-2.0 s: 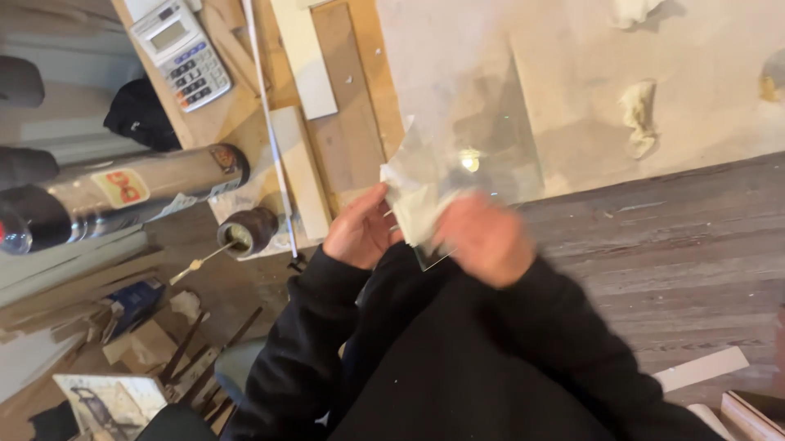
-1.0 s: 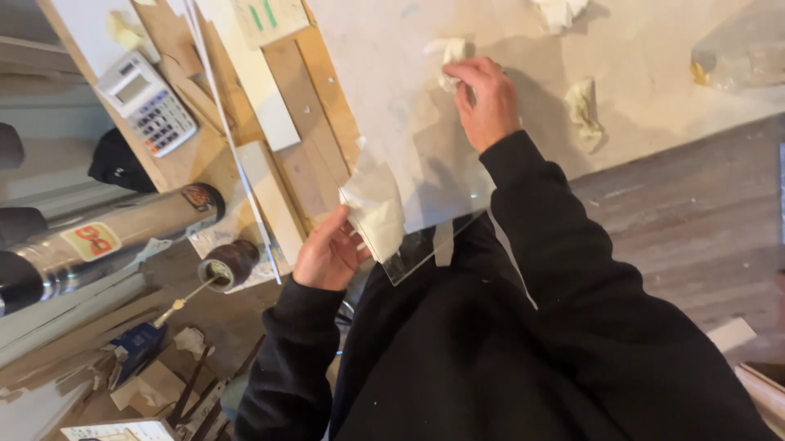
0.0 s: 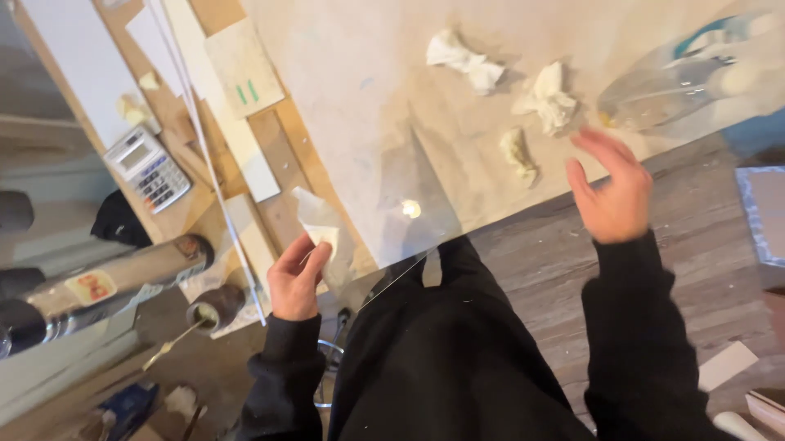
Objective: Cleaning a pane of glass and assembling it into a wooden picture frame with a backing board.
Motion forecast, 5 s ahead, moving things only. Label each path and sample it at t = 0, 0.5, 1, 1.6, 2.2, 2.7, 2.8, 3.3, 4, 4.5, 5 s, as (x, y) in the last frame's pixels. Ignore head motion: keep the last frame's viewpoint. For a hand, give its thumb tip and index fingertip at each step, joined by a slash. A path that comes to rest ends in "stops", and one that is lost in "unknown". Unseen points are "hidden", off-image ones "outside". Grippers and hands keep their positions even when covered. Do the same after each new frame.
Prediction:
clear glass pane: (383, 214) (430, 185) (401, 225) (434, 196) (386, 205) (386, 209) (387, 210) (379, 200) (374, 209) (376, 212) (352, 203)
folded white paper towel: (321, 230) (373, 170) (395, 223) (352, 196) (306, 218) (306, 224) (300, 222) (329, 212) (319, 221) (318, 224) (307, 225)
small yellowish paper wad: (519, 156) (519, 156) (519, 156) (519, 156) (519, 156) (519, 156) (519, 156) (519, 156) (519, 156) (519, 156) (519, 140)
clear spray bottle: (672, 88) (672, 88) (672, 88) (672, 88) (672, 88) (617, 165) (569, 189) (508, 220) (659, 251) (710, 99) (617, 101)
left hand: (323, 251)/(318, 232) (359, 220)/(371, 211) (384, 246)/(389, 246) (357, 231)/(371, 211) (309, 244)/(319, 221) (312, 240)/(315, 219) (320, 237)/(314, 219) (311, 224)/(322, 218) (292, 231)/(306, 212) (283, 229)/(302, 212) (260, 219)/(296, 203)
right hand: (579, 163)/(584, 135) (679, 157)/(719, 142) (465, 208)/(458, 193) (468, 297)/(442, 253) (705, 59)/(735, 18) (574, 172)/(575, 174) (532, 207)/(529, 200) (472, 233)/(480, 230) (633, 248)/(623, 232) (714, 58)/(725, 46) (524, 152)/(531, 130)

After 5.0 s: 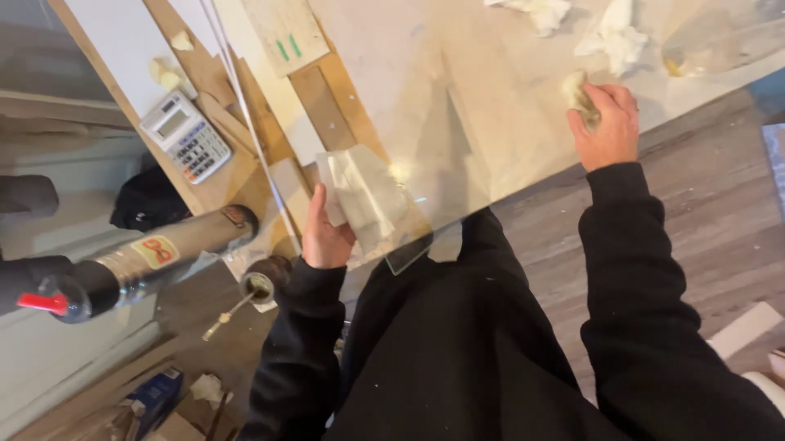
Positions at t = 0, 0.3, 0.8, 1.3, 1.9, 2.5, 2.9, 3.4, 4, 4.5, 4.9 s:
clear glass pane: (407, 172) (405, 174) (394, 173) (395, 176) (413, 173) (420, 172) (425, 170) (424, 177) (425, 167) (427, 173) (420, 172)
small yellowish paper wad: (580, 98) (529, 82) (431, 90) (399, 113) (397, 161) (412, 188) (431, 196) (450, 205) (496, 176) (500, 165) (436, 203)
left hand: (318, 190)/(347, 174) (308, 188)/(350, 178) (302, 191)/(348, 180) (300, 197)/(349, 189) (294, 199)/(348, 192) (291, 197)/(347, 190) (293, 196)/(352, 185) (298, 195)/(355, 185) (295, 195)/(355, 183) (300, 197)/(359, 188) (287, 201)/(348, 191)
right hand: (581, 111)/(590, 88) (544, 104)/(545, 83) (451, 107)/(448, 90) (413, 138)/(409, 120) (413, 181)/(402, 164) (422, 212)/(412, 200) (400, 255)/(388, 246) (455, 225)/(449, 215) (493, 199)/(487, 186) (501, 183)/(497, 170) (399, 259)/(392, 245)

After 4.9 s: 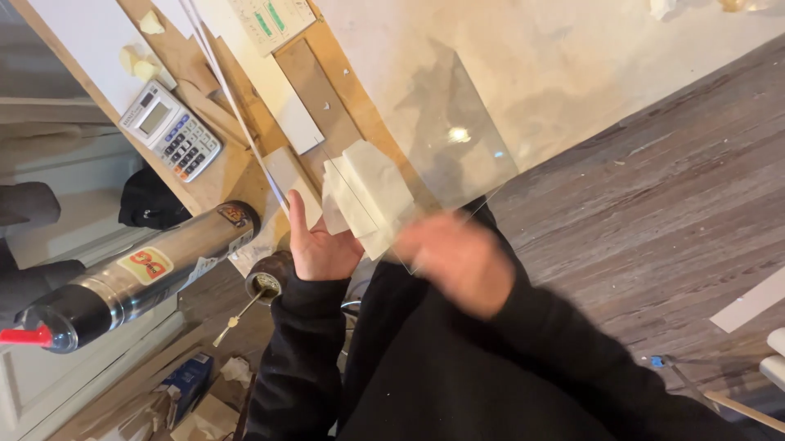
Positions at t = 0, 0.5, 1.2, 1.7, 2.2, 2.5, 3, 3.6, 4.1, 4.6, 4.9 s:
folded white paper towel: (367, 194) (368, 195) (375, 200) (371, 198) (374, 180) (376, 198) (375, 199) (372, 193) (352, 208) (370, 201) (363, 193)
small yellowish paper wad: (448, 192) (343, 267) (443, 97) (371, 132) (241, 203) (493, 39) (483, 3) stops
twisted white paper towel: outside outside outside outside outside outside outside (450, 58) (254, 154) (351, 104) (439, 68)
left hand: (288, 201)/(351, 185) (293, 199)/(353, 184) (338, 197)/(368, 192) (333, 194)/(366, 188) (342, 204)/(363, 189) (335, 198)/(363, 191) (337, 203)/(358, 186) (331, 192)/(356, 183) (336, 202)/(353, 186) (335, 193)/(358, 183) (326, 198)/(348, 183)
right hand: (410, 258)/(402, 243) (380, 265)/(367, 257) (454, 127)/(443, 116) (400, 162)/(382, 140) (292, 212)/(264, 194) (496, 58)/(493, 41) outside (460, 84)/(457, 61) (333, 177)/(314, 156) (382, 139)/(369, 118) (444, 109)/(438, 92)

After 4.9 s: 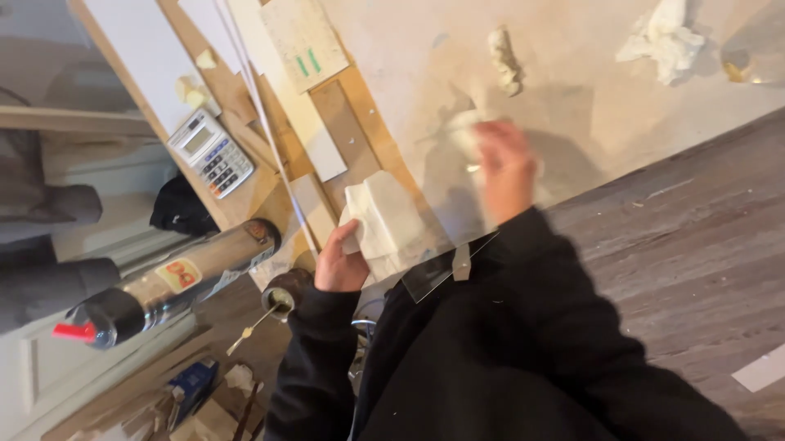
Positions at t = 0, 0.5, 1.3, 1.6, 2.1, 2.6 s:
twisted white paper towel: (466, 132) (408, 199) (507, 191) (367, 326) (404, 315) (608, 120)
right hand: (466, 154)/(461, 138) (426, 229)/(417, 209) (504, 197)/(505, 185) (402, 317)/(391, 304) (426, 311)/(417, 307) (613, 124)/(619, 107)

